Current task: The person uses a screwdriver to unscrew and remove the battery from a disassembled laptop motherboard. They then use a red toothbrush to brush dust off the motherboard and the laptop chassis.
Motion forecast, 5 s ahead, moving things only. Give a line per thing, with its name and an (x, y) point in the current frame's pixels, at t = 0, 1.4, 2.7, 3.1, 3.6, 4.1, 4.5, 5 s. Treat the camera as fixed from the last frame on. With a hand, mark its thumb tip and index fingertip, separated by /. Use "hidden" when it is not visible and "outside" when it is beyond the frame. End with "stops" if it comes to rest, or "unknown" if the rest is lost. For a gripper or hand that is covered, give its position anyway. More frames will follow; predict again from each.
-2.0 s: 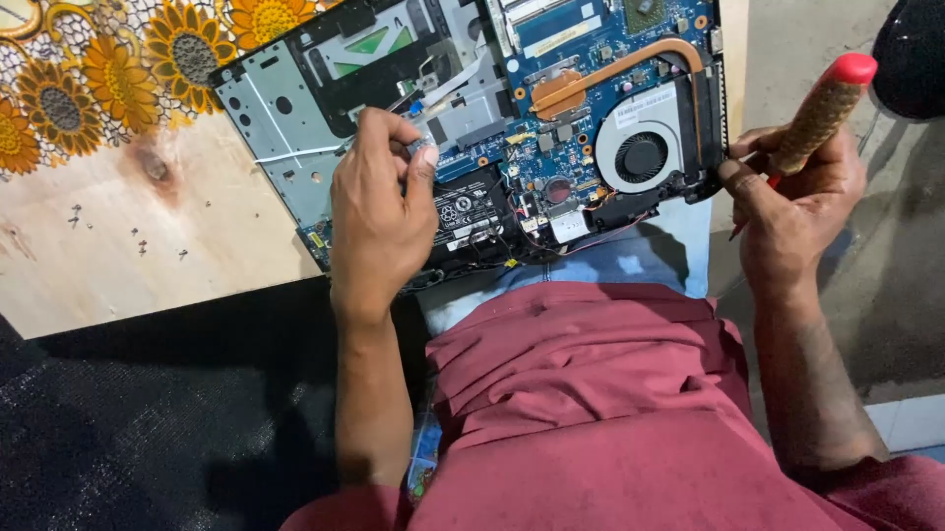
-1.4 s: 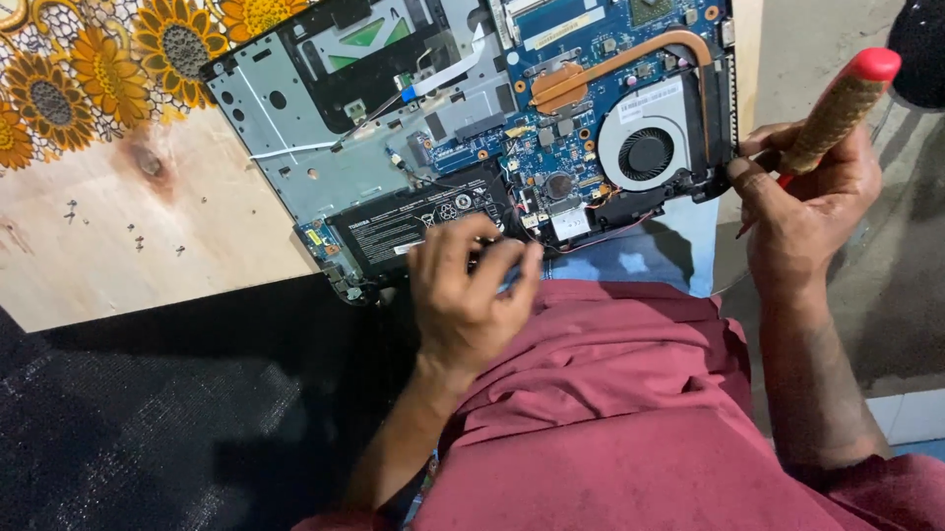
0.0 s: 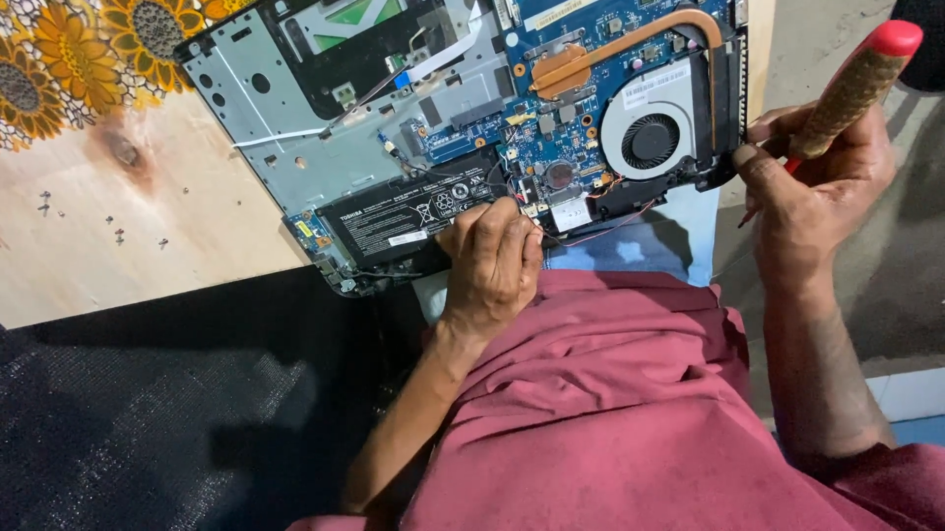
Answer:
red and gold screwdriver: (834, 115) (832, 116) (549, 144) (548, 146) (547, 143) (764, 75) (691, 158) (667, 162)
black cable with white connector: (530, 212) (539, 220) hidden hidden (537, 227) (551, 246) (563, 245) hidden
left hand: (534, 225)/(523, 220) (540, 236)/(528, 236) (533, 233)/(517, 246) (541, 239)/(516, 247) (542, 237)/(524, 252) (558, 252)/(537, 264) (546, 239)/(533, 244) (493, 220)/(481, 201)
right hand: (742, 151)/(791, 127) (742, 151)/(790, 130) (503, 187)/(573, 145) (507, 187)/(573, 146) (505, 186)/(571, 143) (682, 105)/(722, 94) (624, 204)/(644, 158) (616, 195)/(624, 165)

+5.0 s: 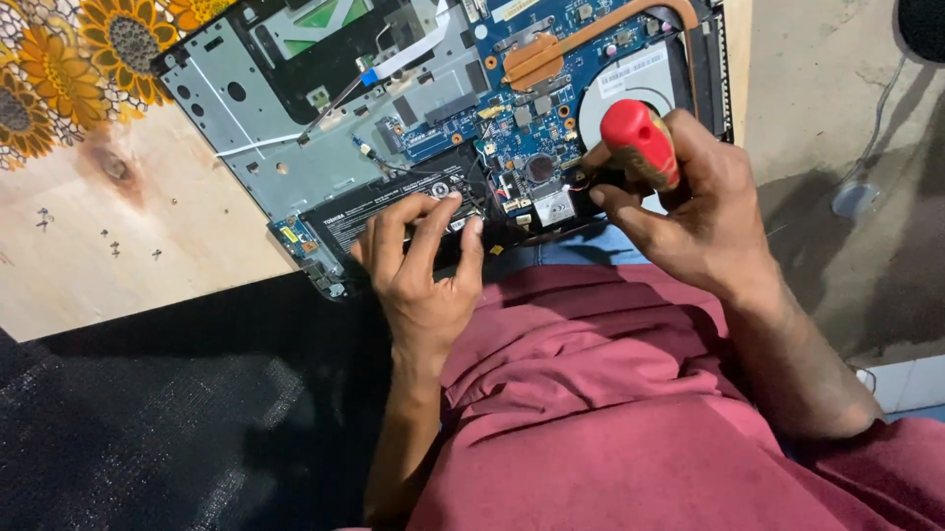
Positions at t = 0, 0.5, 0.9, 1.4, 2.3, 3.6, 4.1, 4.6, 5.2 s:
red and gold screwdriver: (644, 150) (542, 139) (545, 136) (543, 126) (566, 111) stops
left hand: (472, 217)/(458, 199) (481, 208)/(460, 215) (459, 210)/(445, 224) (404, 229)/(394, 222) (491, 152)/(485, 161) (466, 200)/(467, 196) (474, 188)/(463, 184) (463, 168)/(453, 177) (446, 186)/(437, 200)
right hand: (594, 186)/(600, 155) (517, 183)/(562, 147) (508, 172)/(572, 145) (511, 179)/(576, 149) (541, 163)/(579, 148) (542, 160)/(588, 148) (538, 159)/(587, 144) (538, 160)/(591, 146) (541, 159)/(580, 147)

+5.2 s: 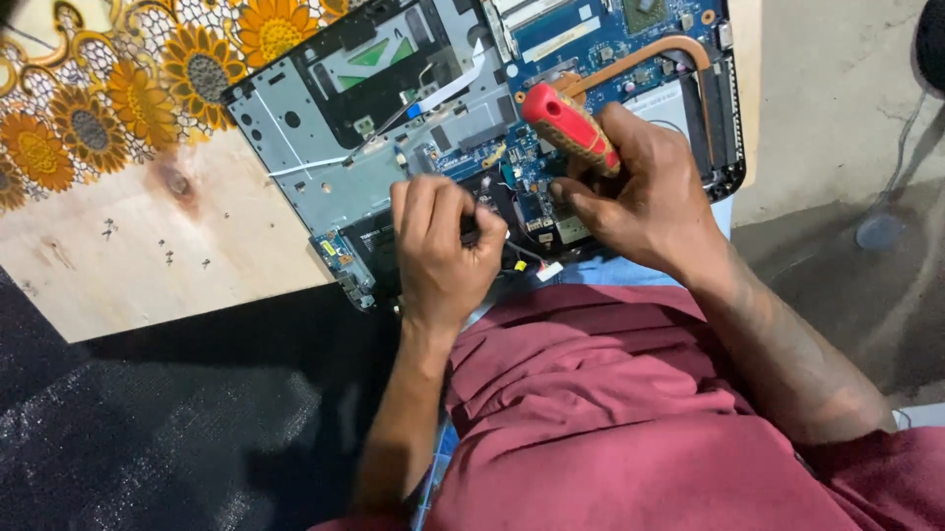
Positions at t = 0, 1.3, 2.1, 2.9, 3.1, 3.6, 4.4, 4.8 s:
red and gold screwdriver: (585, 142) (583, 144) (584, 144) (578, 148) (579, 147) (580, 144) (717, 101) (877, 102)
black cable with white connector: (549, 270) (549, 270) (549, 270) (549, 270) (549, 270) (549, 270) (557, 287) (561, 280)
left hand: (476, 207)/(468, 219) (512, 221)/(494, 203) (509, 218)/(491, 221) (508, 214)/(504, 225) (510, 213)/(506, 220) (511, 224)/(502, 232) (528, 311)/(529, 318) (481, 272)/(481, 273)
right hand: (563, 184)/(600, 174) (564, 182)/(606, 168) (557, 180)/(611, 172) (555, 177)/(607, 173) (554, 178)/(604, 170) (550, 179)/(605, 167) (641, 155)/(669, 124) (758, 135)/(822, 132)

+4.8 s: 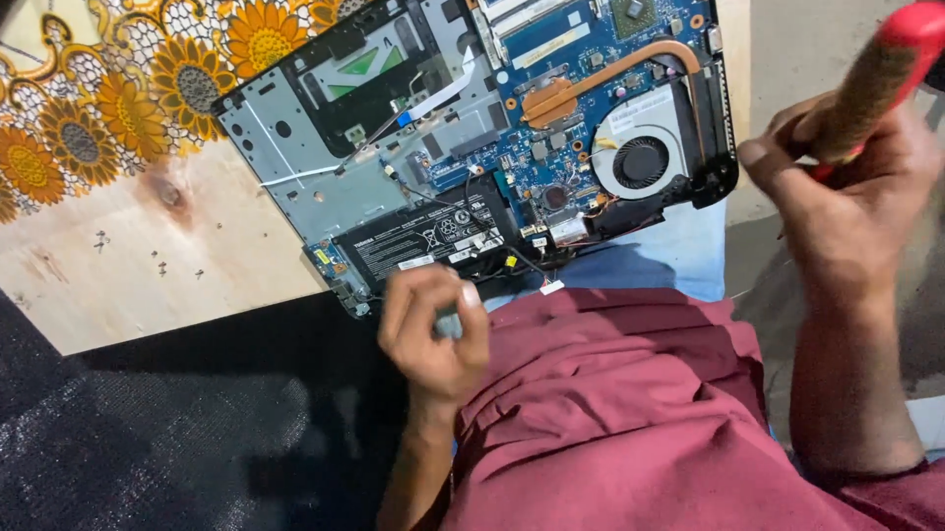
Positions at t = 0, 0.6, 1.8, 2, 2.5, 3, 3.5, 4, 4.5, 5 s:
red and gold screwdriver: (856, 111) (593, 296) (782, 292) (793, 290) (723, 335) (698, 323) (636, 344) (620, 353) (652, 333) (613, 360)
left hand: (468, 285)/(469, 285) (510, 200)/(480, 129) (564, 249)/(560, 249) (557, 248)/(558, 247) (546, 236)/(555, 232) (539, 289)/(539, 293) (582, 279)/(620, 279) (592, 277)/(600, 268) stops
right hand: (742, 143)/(804, 140) (577, 269)/(607, 279) (735, 279)/(757, 268) (751, 275)/(768, 262) (697, 358)/(724, 312) (655, 341)/(691, 301) (623, 356)/(600, 308) (621, 365)/(578, 332) (675, 404)/(700, 403) (627, 443)/(631, 411)

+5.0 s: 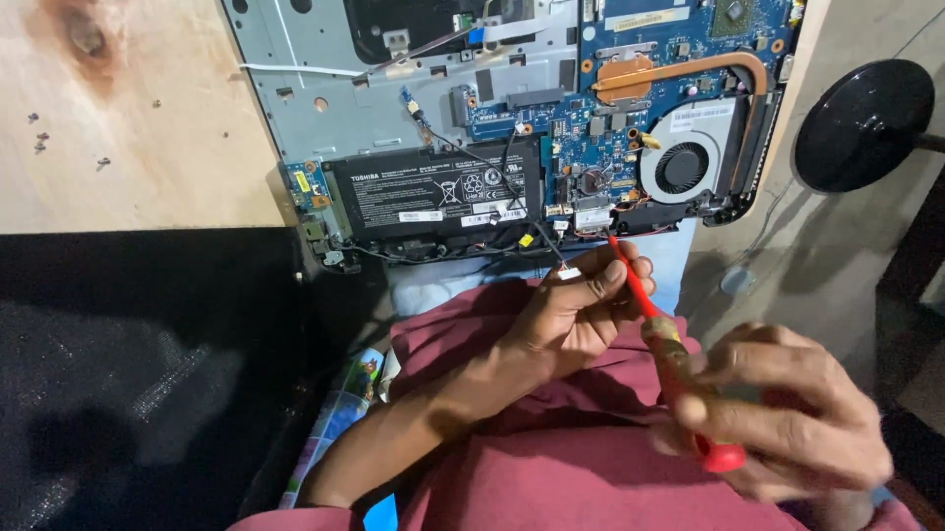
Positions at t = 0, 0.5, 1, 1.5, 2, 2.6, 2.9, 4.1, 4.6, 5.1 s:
red and gold screwdriver: (669, 354) (699, 356) (716, 331) (735, 324) (743, 319) (748, 307) (757, 319) (839, 322) (649, 252) (624, 235)
left hand: (619, 271)/(633, 257) (614, 270)/(638, 253) (623, 270)/(634, 255) (617, 325)/(617, 331) (590, 238)/(594, 243) (592, 236)/(588, 237) (594, 234)/(591, 229) (596, 277)/(588, 268) (87, 146)/(31, 134) (106, 122)/(61, 98)
right hand: (669, 440)/(691, 408) (648, 301)/(660, 286) (652, 275)/(658, 276) (640, 277)/(667, 261) (639, 265)/(657, 256) (638, 269)/(668, 251) (652, 267)/(687, 260) (743, 301)/(773, 285) (603, 253)/(622, 221) (599, 254)/(629, 271)

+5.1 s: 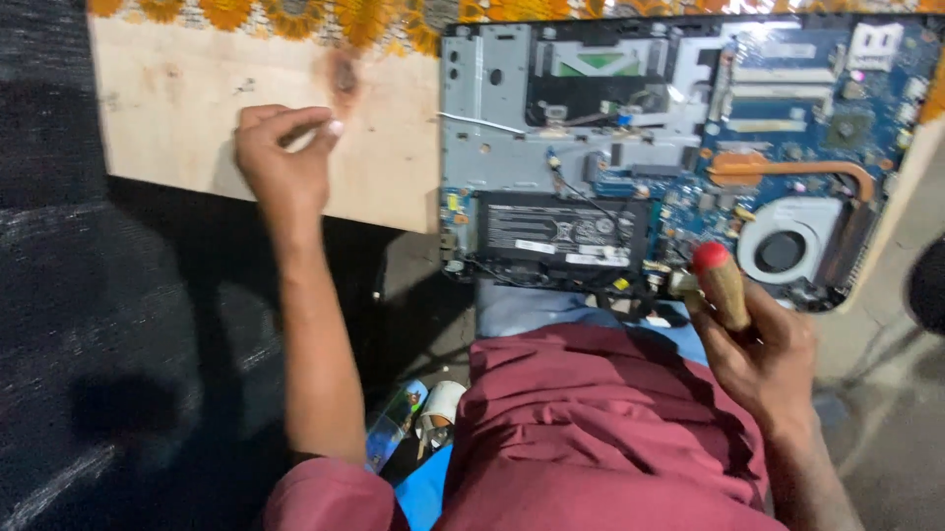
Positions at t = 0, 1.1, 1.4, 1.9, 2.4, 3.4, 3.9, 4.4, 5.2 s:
red and gold screwdriver: (723, 292) (753, 318) (792, 404) (900, 356) (935, 304) outside outside (944, 317) (917, 315)
opened laptop: (664, 159) (664, 159) (664, 159) (664, 159) (661, 146) (704, 168) (698, 169) (713, 164) (700, 159)
small white wireless card: (685, 283) (690, 296) (714, 344) (473, 197) (374, 158) (409, 167) stops
left hand: (342, 129)/(327, 108) (664, 296)/(655, 231) (668, 333)/(674, 283) (464, 209)/(458, 190) (363, 172)/(366, 151) (690, 273)/(769, 157) (713, 276)/(814, 166) (732, 281)/(837, 177) (714, 278)/(773, 172)
right hand: (696, 304)/(724, 326) (696, 311)/(752, 354) (727, 363)/(724, 353) (815, 322)/(831, 311) (857, 290)/(880, 279) (919, 294)/(919, 289) (901, 300)/(919, 288) (880, 299)/(917, 290) (866, 300)/(902, 297)

